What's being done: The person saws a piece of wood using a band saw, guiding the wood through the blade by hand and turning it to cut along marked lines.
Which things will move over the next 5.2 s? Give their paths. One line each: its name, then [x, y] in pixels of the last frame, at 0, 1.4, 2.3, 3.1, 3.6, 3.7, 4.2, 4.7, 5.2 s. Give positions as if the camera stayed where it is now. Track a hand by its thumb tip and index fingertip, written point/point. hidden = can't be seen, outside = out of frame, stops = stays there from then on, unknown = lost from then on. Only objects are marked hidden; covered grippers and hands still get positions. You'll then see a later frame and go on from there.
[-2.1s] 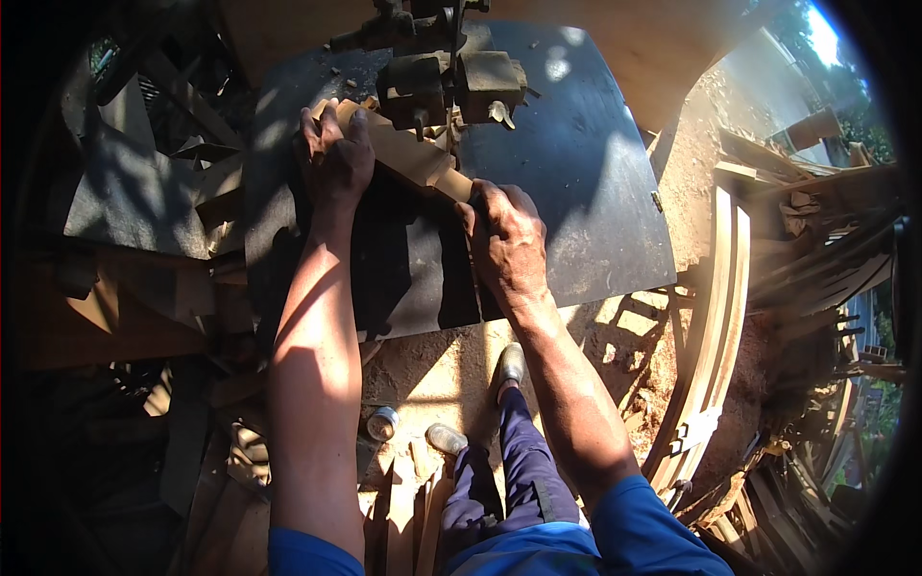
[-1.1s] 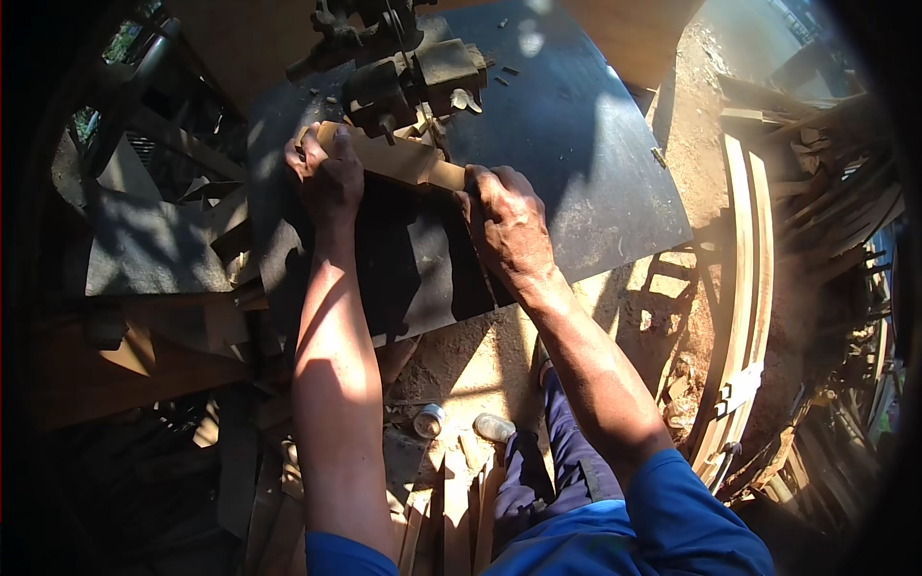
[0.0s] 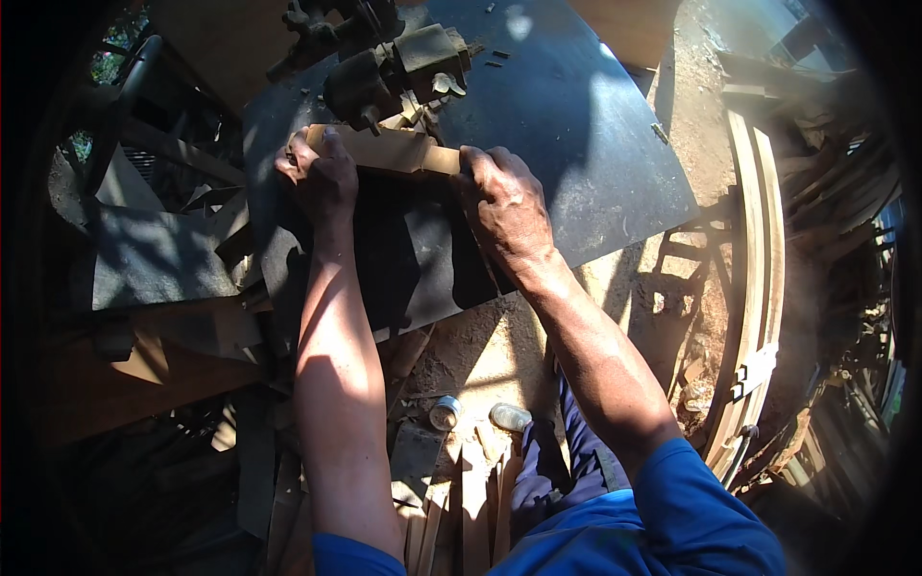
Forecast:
wooden block with tenon ends: [386, 150] [469, 193] [482, 122] [469, 109] [470, 108] [472, 107] [469, 107] [464, 108] [471, 104]
left hand: [332, 132]/[308, 132] [392, 259]/[371, 233] [466, 210]/[440, 198] [463, 196]/[436, 185] [457, 193]/[429, 181] stops
right hand: [463, 180]/[467, 158] [577, 181]/[565, 137] [515, 102]/[512, 51] [499, 87]/[491, 37] [503, 86]/[500, 40] [504, 85]/[501, 39] [504, 81]/[497, 35] stops

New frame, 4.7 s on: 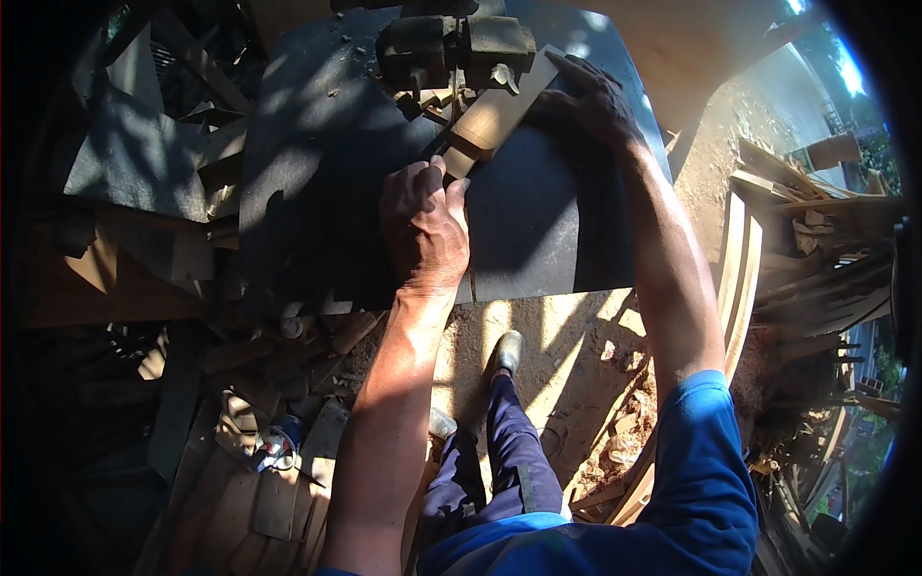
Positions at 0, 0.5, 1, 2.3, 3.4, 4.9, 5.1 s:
wooden block with tenon ends: [501, 108] [509, 106] [506, 105] [509, 100] [545, 201] [580, 505] [625, 512]
left hand: [464, 182]/[444, 161] [465, 180]/[445, 161] [463, 179]/[444, 159] [462, 175]/[442, 154] [472, 271]/[453, 253] [517, 485]/[533, 457] [511, 488]/[525, 463]

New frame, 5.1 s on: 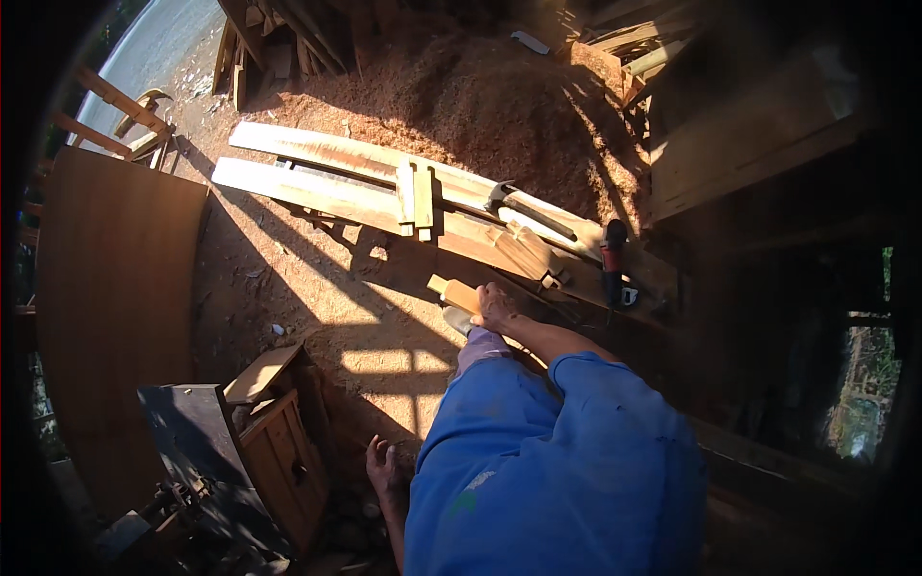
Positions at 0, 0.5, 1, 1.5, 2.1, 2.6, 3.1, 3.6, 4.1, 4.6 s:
wooden block with tenon ends: [470, 300] [541, 248] [532, 236] [532, 236] [532, 236] [532, 236] hidden hidden hidden hidden
wooden block with tenon ends: [424, 200] [424, 200] [421, 203] [459, 208] [320, 417] [259, 460] [222, 464] [215, 475] [203, 472] [199, 478]
left hand: [392, 446]/[375, 434] [410, 484]/[396, 479] [418, 460]/[404, 456] [437, 423]/[423, 423] [371, 440]/[349, 446] [310, 483]/[304, 491] [268, 474]/[259, 485] [257, 479]/[248, 488] [240, 479]/[233, 485] [230, 479]/[226, 487]
right hand: [475, 322]/[482, 295] [531, 272]/[546, 245] [418, 216]/[432, 197] [431, 232]/[448, 224] [323, 411]/[332, 404] [262, 450]/[267, 438] [239, 439]/[219, 436] [228, 449]/[204, 451] [214, 451]/[190, 447] unknown

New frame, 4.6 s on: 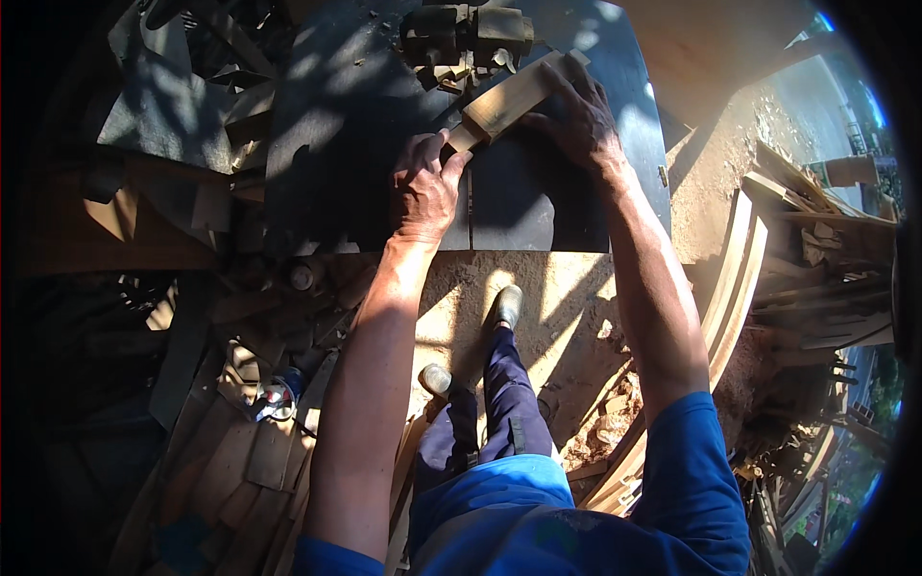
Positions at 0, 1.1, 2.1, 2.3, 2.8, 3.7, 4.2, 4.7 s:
wooden block with tenon ends: [514, 98] [505, 91] [503, 90] [502, 90] [505, 89] [503, 87] [503, 86] [513, 195]
left hand: [468, 152]/[447, 130] [470, 140]/[445, 122] [470, 140]/[446, 123] [472, 138]/[445, 121] [470, 138]/[444, 121] [469, 133]/[445, 118] [466, 133]/[443, 120] [434, 231]/[428, 199]

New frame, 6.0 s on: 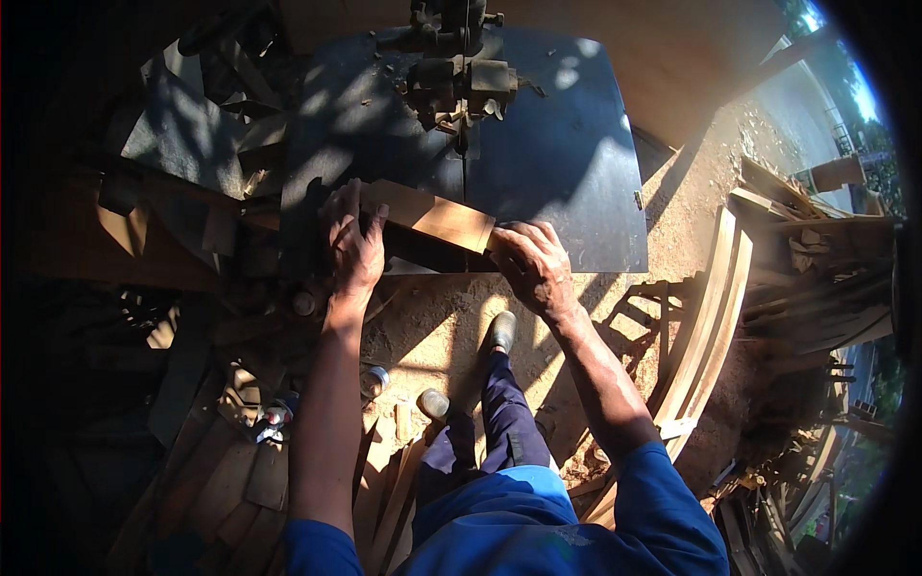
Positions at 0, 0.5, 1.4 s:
wooden block with tenon ends: [428, 216] [413, 163] [414, 138]
left hand: [385, 210]/[357, 181] [396, 143]/[354, 124] [405, 119]/[351, 101]
right hand: [496, 256]/[496, 232] [471, 222]/[480, 200] [464, 192]/[482, 177]

